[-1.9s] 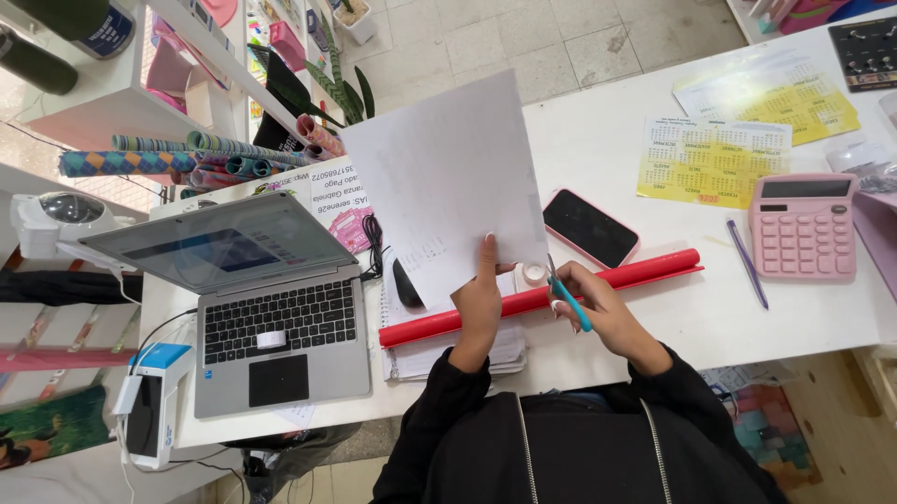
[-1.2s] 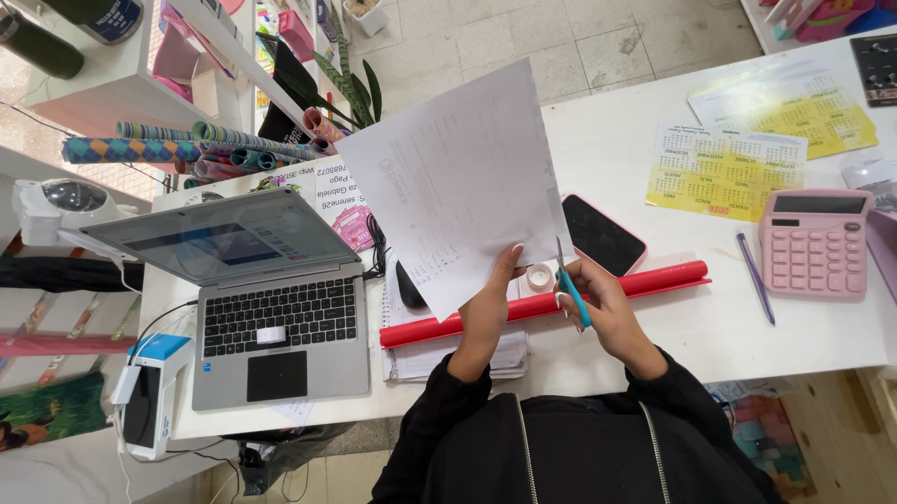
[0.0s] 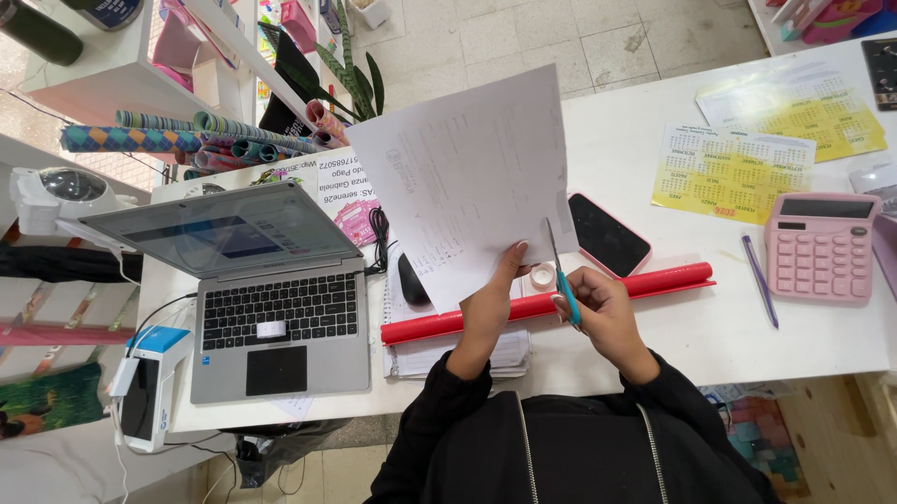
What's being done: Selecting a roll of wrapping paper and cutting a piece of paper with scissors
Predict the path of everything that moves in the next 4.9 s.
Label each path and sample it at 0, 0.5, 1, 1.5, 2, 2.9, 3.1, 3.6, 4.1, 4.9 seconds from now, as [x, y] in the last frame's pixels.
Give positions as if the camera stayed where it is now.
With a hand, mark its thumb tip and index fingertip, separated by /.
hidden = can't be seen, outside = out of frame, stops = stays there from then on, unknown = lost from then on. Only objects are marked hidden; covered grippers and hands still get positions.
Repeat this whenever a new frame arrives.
white paper sheet: [468, 182] [480, 195] [491, 205] [497, 206] [502, 208] [513, 228] [515, 228] [520, 228] [527, 238] [535, 252]
teal-handled scissors: [561, 274] [563, 274] [568, 271] [571, 268] [573, 266] [581, 256] [581, 255] [584, 253] [592, 250] [605, 245]
left hand: [528, 249]/[526, 260] [533, 250]/[531, 268] [550, 261]/[542, 284] [553, 262]/[542, 295] [557, 266]/[548, 302] [572, 281]/[554, 310] [562, 290]/[552, 304] [562, 290]/[554, 311] [561, 300]/[555, 308] [565, 317]/[555, 326]
right hand: [552, 297]/[559, 301] [553, 293]/[561, 299] [558, 291]/[564, 295] [558, 288]/[563, 294] [562, 287]/[567, 294] [572, 279]/[577, 286] [572, 279]/[576, 286] [574, 278]/[577, 287] [581, 272]/[584, 283] [592, 266]/[594, 276]

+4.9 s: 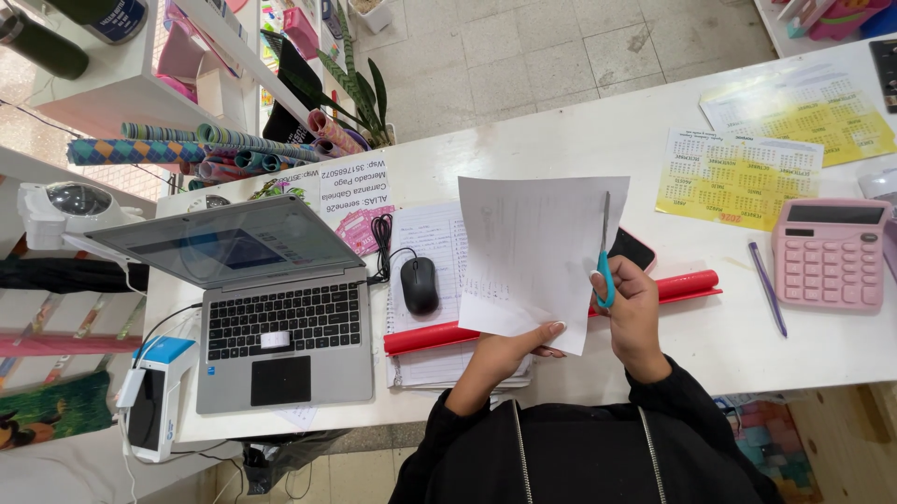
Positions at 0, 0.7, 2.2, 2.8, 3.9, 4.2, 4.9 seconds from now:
white paper sheet: [534, 260] [538, 268] [498, 231] stops
teal-handled scissors: [604, 252] [610, 246] [643, 220] [566, 253] [540, 253] stops
white paper strip: hidden [628, 213] [613, 224] [522, 249] [609, 319] [640, 355] outside
left hand: [565, 324]/[556, 332] [571, 336]/[560, 341] [576, 247]/[567, 238] [507, 236]/[508, 227] [596, 315]/[629, 283] [629, 332]/[640, 326] outside
right hand: [593, 272]/[595, 282] [597, 267]/[599, 278] [640, 246]/[646, 239] [586, 266]/[589, 250] [615, 328]/[615, 297] [646, 349]/[675, 316] outside

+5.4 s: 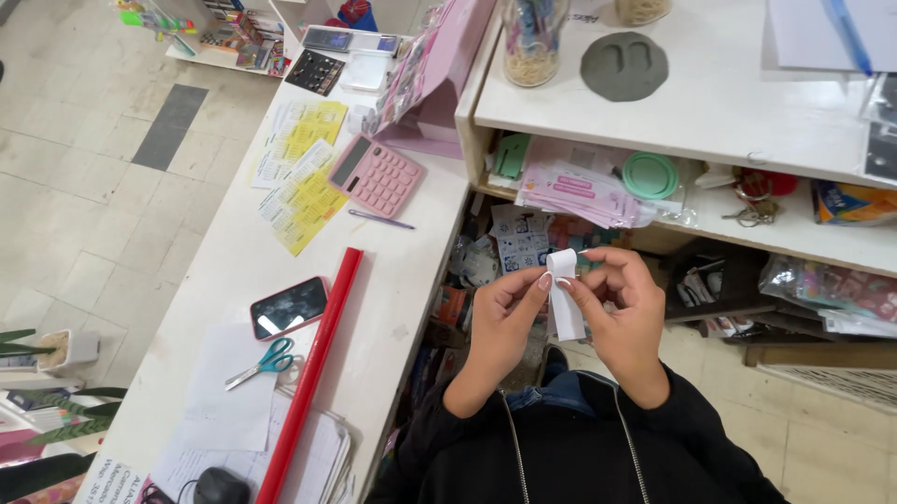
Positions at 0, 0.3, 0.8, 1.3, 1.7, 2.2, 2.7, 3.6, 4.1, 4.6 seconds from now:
white paper strip: [565, 293] [628, 271] [710, 279] [667, 286] [527, 323] [340, 442] outside [258, 437] [234, 428] [226, 399]
left hand: [547, 275]/[558, 270] [627, 255]/[631, 249] [718, 274]/[714, 259] [668, 291]/[669, 290] [527, 327]/[530, 328] [331, 453]/[336, 447] outside [257, 419]/[261, 420] [222, 435]/[222, 438] [210, 413]/[217, 417]
right hand: [565, 278]/[587, 254] [627, 260]/[638, 241] [718, 266]/[721, 257] [655, 282]/[654, 274] [520, 323]/[523, 315] [337, 425]/[341, 422] [223, 502]/outside [264, 409]/[267, 405] [253, 405]/[256, 403] [239, 377]/[237, 373]

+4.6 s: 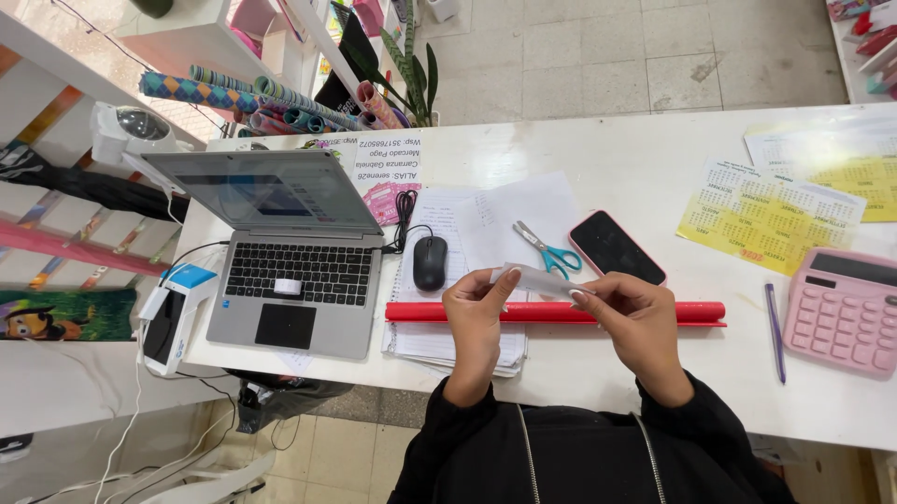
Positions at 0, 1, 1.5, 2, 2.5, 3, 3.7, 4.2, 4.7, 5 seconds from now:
white paper strip: [538, 281] [545, 288] [538, 290] [531, 290] [538, 287] [533, 290] [549, 275] [559, 301] [556, 315] [564, 306]
left hand: [519, 269]/[512, 271] [535, 274]/[535, 277] [545, 280]/[538, 278] [513, 271]/[505, 271] [561, 289]/[551, 279] [533, 283]/[528, 276] [508, 273]/[502, 272] [559, 297]/[561, 291] [552, 298]/[592, 295] [566, 300]/[587, 304]
right hand: [569, 293]/[572, 289] [564, 309]/[570, 306] [554, 317]/[561, 310] [551, 322]/[560, 310] [559, 313]/[569, 301] [562, 306]/[562, 292] [592, 279]/[592, 279] [571, 293]/[567, 292] [572, 299]/[570, 294] [566, 300]/[567, 293]

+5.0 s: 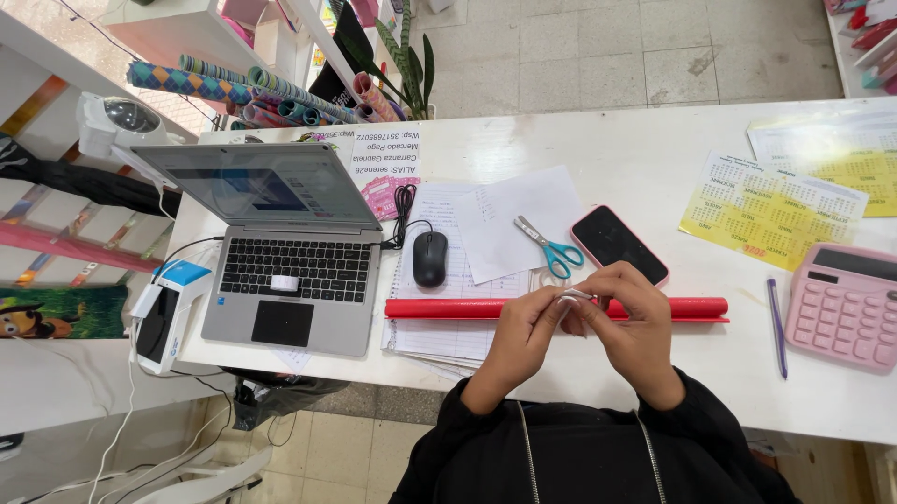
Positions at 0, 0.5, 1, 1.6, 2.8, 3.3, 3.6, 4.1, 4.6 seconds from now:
teal-handled scissors: [548, 246] [548, 246] [548, 246] [546, 246] [565, 273] [566, 274] [563, 273] [557, 275] [557, 262]
white paper strip: [569, 301] [582, 287] [554, 313] [535, 298] [502, 248] [504, 250] [515, 258] [514, 265] [546, 282]
left hand: [571, 296]/[592, 299] [554, 286]/[559, 288] [557, 289]/[566, 282] [530, 270]/[535, 271] [503, 226]/[502, 220] [506, 231]/[505, 224] [522, 240]/[521, 233] [524, 247]/[524, 241] [529, 259]/[528, 256]
right hand: [571, 296]/[572, 288] [615, 277]/[619, 278] [565, 286]/[565, 280] [567, 270]/[568, 259] [598, 292]/[562, 304] [594, 294]/[559, 304] [588, 294]/[556, 305] [577, 298]/[561, 310] [560, 287]/[561, 288]

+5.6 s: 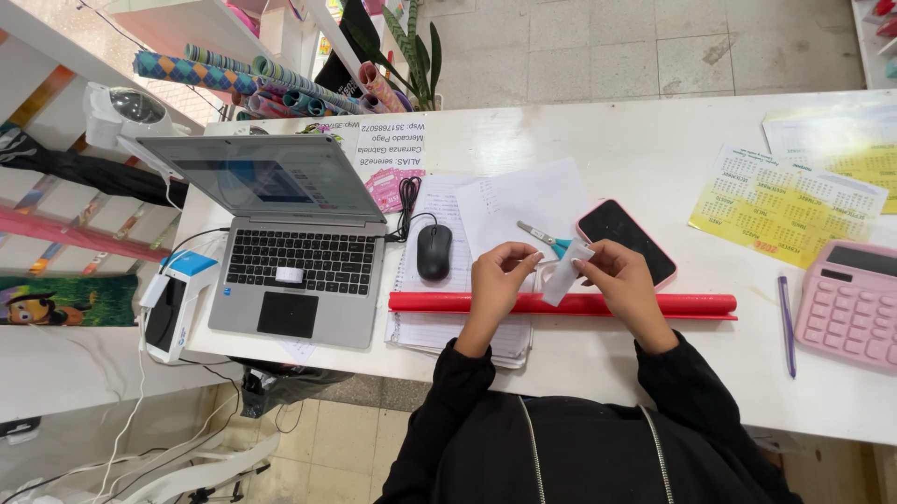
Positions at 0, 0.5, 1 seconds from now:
white paper strip: [565, 273] [573, 274] [585, 251]
white paper strip: [530, 276] [514, 254] [518, 255]
left hand: [539, 257]/[537, 250] [512, 256]/[499, 229] [545, 319]/[546, 298]
right hand: [575, 266]/[573, 257] [586, 258]/[581, 251] [599, 254]/[614, 241]

